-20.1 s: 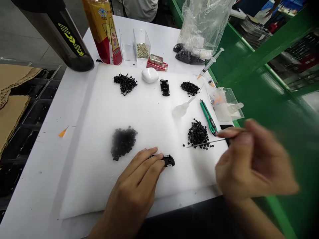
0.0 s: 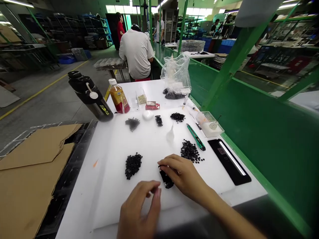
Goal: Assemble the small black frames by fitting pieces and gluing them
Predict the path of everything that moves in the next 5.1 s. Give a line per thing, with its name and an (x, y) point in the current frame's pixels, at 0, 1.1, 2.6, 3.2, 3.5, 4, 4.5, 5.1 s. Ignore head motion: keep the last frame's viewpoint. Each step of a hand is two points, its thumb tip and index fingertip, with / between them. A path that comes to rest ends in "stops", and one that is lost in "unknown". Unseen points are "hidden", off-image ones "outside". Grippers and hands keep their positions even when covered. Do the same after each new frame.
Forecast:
tiny black plastic piece: hidden (177, 161) hidden (175, 180) (171, 181) hidden hidden hidden
left hand: (156, 189)/(160, 184) (166, 184)/(170, 169) (162, 181)/(165, 173) (154, 184)/(164, 171) (153, 182)/(160, 164) (154, 182)/(160, 165) (156, 183)/(161, 168) (147, 198)/(156, 196)
right hand: (166, 166)/(160, 164) (180, 153)/(180, 153) (186, 173)/(185, 176) (182, 182)/(179, 181) (179, 186)/(175, 184) (182, 183)/(177, 185) (183, 187)/(171, 183) (143, 172)/(140, 174)

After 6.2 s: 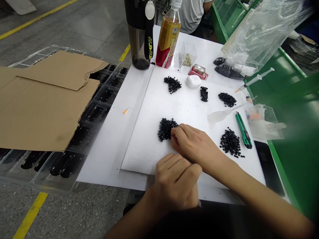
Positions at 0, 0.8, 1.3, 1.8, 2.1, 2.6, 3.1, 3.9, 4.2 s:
small black plastic frame: hidden (201, 149) (201, 149) (201, 149) (201, 149) (201, 149) (201, 149) (202, 149) (207, 148)
tiny black plastic piece: hidden (216, 155) (212, 158) (208, 161) (202, 162) (197, 160) hidden hidden hidden
left hand: (185, 170)/(202, 176) (193, 155)/(199, 147) (185, 139)/(183, 152) (182, 141)/(179, 148) (194, 149)/(193, 149) (193, 151)/(199, 153) (194, 150)/(199, 152) (189, 165)/(206, 157) (191, 157)/(211, 144)
right hand: (177, 137)/(176, 141) (221, 159)/(219, 157) (217, 161)/(219, 161) (214, 167)/(213, 165) (206, 169)/(204, 164) (204, 167)/(199, 160) (207, 174)/(199, 159) (213, 171)/(213, 158) (219, 168)/(218, 158)

